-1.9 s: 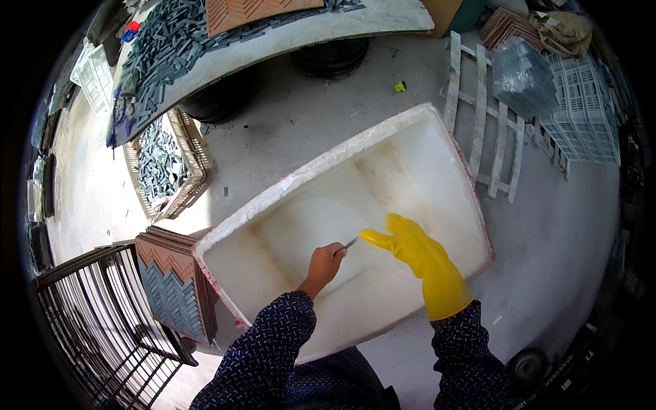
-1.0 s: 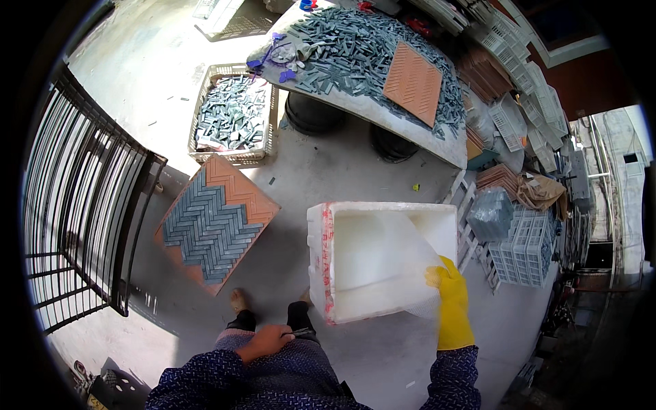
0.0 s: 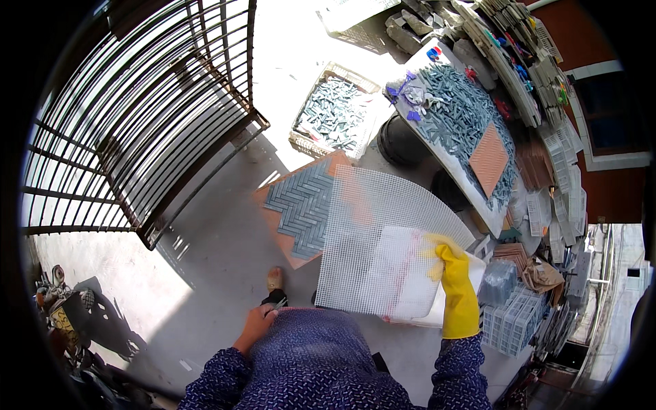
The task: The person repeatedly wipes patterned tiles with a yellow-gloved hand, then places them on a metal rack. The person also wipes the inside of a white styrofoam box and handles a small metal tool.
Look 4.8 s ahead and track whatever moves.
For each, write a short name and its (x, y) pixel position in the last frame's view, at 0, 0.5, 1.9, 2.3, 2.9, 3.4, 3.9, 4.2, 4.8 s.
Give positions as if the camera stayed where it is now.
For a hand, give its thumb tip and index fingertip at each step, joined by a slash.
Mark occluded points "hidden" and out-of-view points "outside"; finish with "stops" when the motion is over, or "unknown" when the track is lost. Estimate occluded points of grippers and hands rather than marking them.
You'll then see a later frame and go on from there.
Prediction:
small metal tweezers: (279, 305) (296, 326) (309, 323) (307, 323) (308, 321) (313, 321) (306, 326) (294, 328) (291, 331)
white mesh sheet: (384, 242) (319, 223) (316, 209) stops
left hand: (276, 313)/(272, 316) (297, 330)/(297, 336) (310, 326)/(312, 332) (309, 326)/(311, 332) (309, 323)/(310, 332) (314, 325)/(314, 332) (307, 330)/(308, 337) (295, 333)/(297, 339) (292, 336)/(294, 343)
right hand: (441, 244)/(431, 239) (358, 203)/(351, 204) (345, 189)/(341, 196) (352, 185)/(355, 193) (329, 171)/(330, 151) (283, 251)/(274, 229) (254, 222)/(255, 197) (310, 196)/(317, 175) (316, 222)/(320, 199)

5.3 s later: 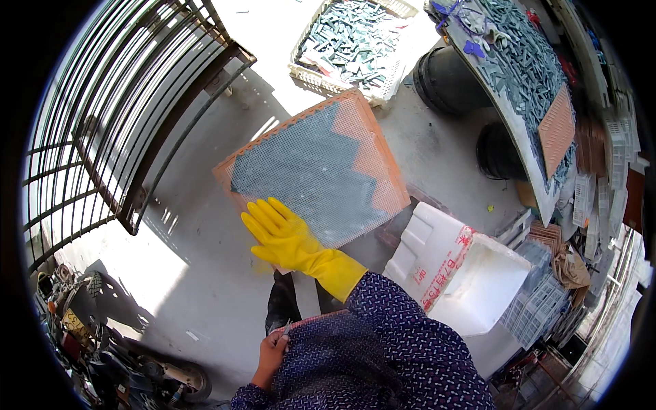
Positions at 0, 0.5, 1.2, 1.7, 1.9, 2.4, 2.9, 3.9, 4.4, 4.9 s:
small metal tweezers: (285, 330) (302, 329) (296, 334) (274, 335) (275, 336) (272, 336) (266, 337) (283, 331) (295, 330) (292, 331)
left hand: (285, 336)/(288, 343) (303, 335)/(302, 344) (296, 340)/(296, 348) (274, 340)/(275, 347) (275, 341)/(275, 348) (271, 342)/(272, 349) (267, 341)/(269, 348) (283, 336)/(283, 346) (297, 335)/(298, 344) (293, 336)/(292, 342)
right hand: (258, 250)/(249, 218) (254, 253)/(253, 221) (290, 236)/(300, 205) (255, 184)/(260, 154) (279, 252)/(278, 226) (241, 170)/(247, 139) (311, 126)/(339, 103) (340, 208)/(357, 182) (348, 204)/(350, 194) (327, 194)/(339, 170)

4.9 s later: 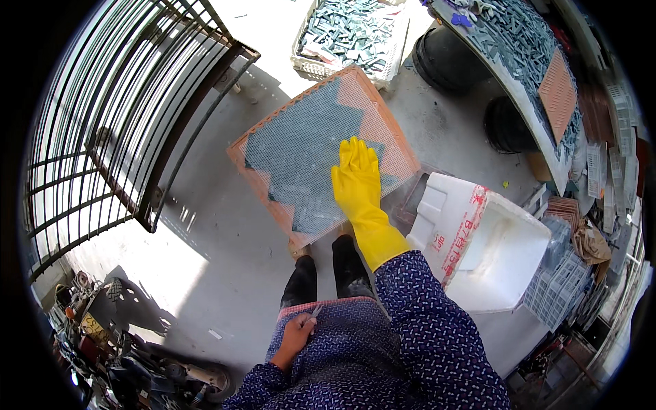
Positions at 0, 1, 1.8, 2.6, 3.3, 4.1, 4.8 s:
small metal tweezers: (314, 314) (344, 323) (351, 327) (325, 327) (324, 322) (323, 320) (313, 316)
left hand: (315, 319)/(314, 326) (345, 328)/(341, 334) (350, 329)/(348, 337) (326, 331)/(327, 339) (323, 329)/(324, 334) (324, 324)/(326, 330) (313, 322)/(314, 331)
right hand: (337, 166)/(348, 143) (467, 211)/(479, 211) (471, 235)/(441, 234) (331, 218)/(330, 189) (315, 259)/(311, 226) (311, 255)/(300, 224) (331, 176)/(331, 145)

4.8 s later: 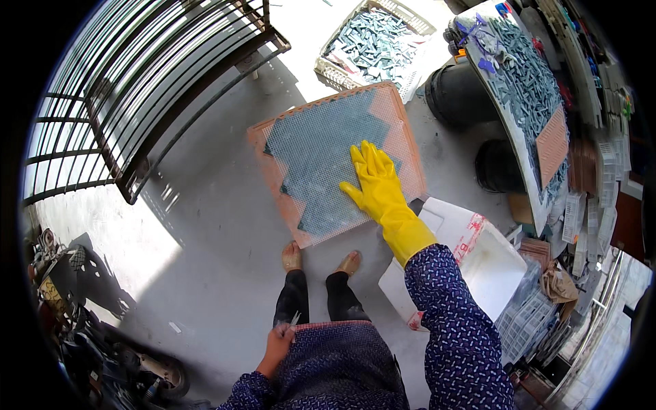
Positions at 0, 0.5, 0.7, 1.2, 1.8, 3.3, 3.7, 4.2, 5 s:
small metal tweezers: (294, 321) (284, 320) (289, 322) (284, 323) (285, 322) (257, 240) (255, 218) (261, 221) (253, 211)
left hand: (293, 327)/(293, 336) (284, 326)/(285, 335) (289, 330)/(289, 340) (284, 329)/(284, 339) (284, 329)/(284, 338) (269, 236)/(271, 235) (268, 216)/(264, 213) (276, 217)/(275, 212) (261, 202)/(268, 208)
right hand: (347, 180)/(353, 150) (318, 187)/(322, 160) (284, 180)/(290, 151) (317, 205)/(332, 178) (323, 215)/(333, 187) (332, 142)/(341, 115) (318, 225)/(312, 201) (273, 149)/(272, 122) (381, 283)/(386, 262)

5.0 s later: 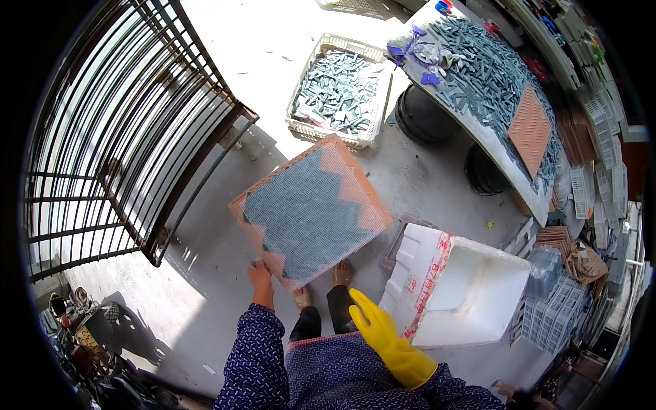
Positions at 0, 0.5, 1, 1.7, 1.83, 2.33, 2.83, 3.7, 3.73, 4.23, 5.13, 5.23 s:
small metal tweezers: (253, 264) (247, 262) (236, 256) hidden hidden hidden hidden hidden hidden hidden (359, 326) (357, 329)
white mesh sheet: (306, 214) (306, 214) (306, 214) (276, 238) (228, 263) (66, 247) hidden hidden hidden hidden hidden hidden
orange tray of blue herringbone tiles: (308, 212) (310, 215) (297, 212) (284, 248) (224, 283) (53, 269) hidden hidden hidden hidden hidden hidden
left hand: (258, 256)/(265, 260) (252, 255)/(263, 256) (239, 255)/(251, 250) (231, 309)/(233, 311) (201, 350)/(203, 343) (107, 359)/(94, 327) (55, 328)/(51, 316) unknown
right hand: (354, 311)/(358, 293) (306, 199)/(307, 176) (350, 277)/(359, 256) (476, 272)/(474, 257) (477, 276)/(475, 257) (441, 263)/(437, 228) (374, 254)/(375, 218) (339, 266)/(340, 234) (334, 270)/(335, 238) (351, 310)/(357, 286) (461, 300)/(458, 303) (452, 301)/(452, 303)

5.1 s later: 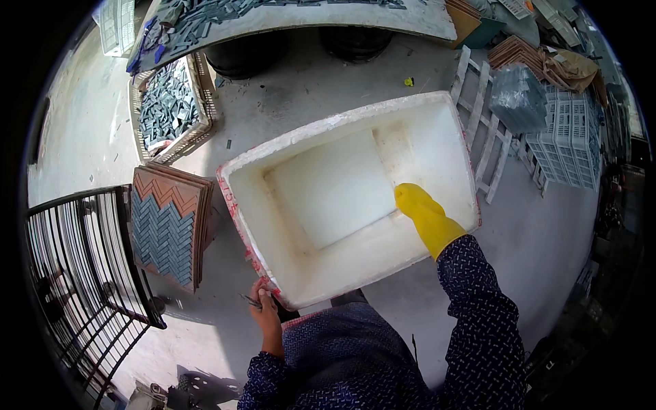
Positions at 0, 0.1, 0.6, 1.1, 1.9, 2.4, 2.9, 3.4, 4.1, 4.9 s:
small metal tweezers: (251, 301) (253, 305) (262, 307) (265, 309) (262, 320) (263, 314) stops
left hand: (259, 290)/(261, 283) (259, 292)/(263, 284) (264, 293)/(270, 289) (266, 294)/(272, 288) (263, 306)/(270, 300) (264, 299)/(273, 297) stops
right hand: (394, 194)/(398, 197) (395, 197)/(400, 198) (368, 239)/(370, 235) (309, 254)/(303, 250) (311, 226)/(294, 209) (301, 224)/(287, 209) (283, 186)/(272, 173) (310, 258)/(301, 255) (316, 234)/(303, 230) (328, 168)/(325, 148)

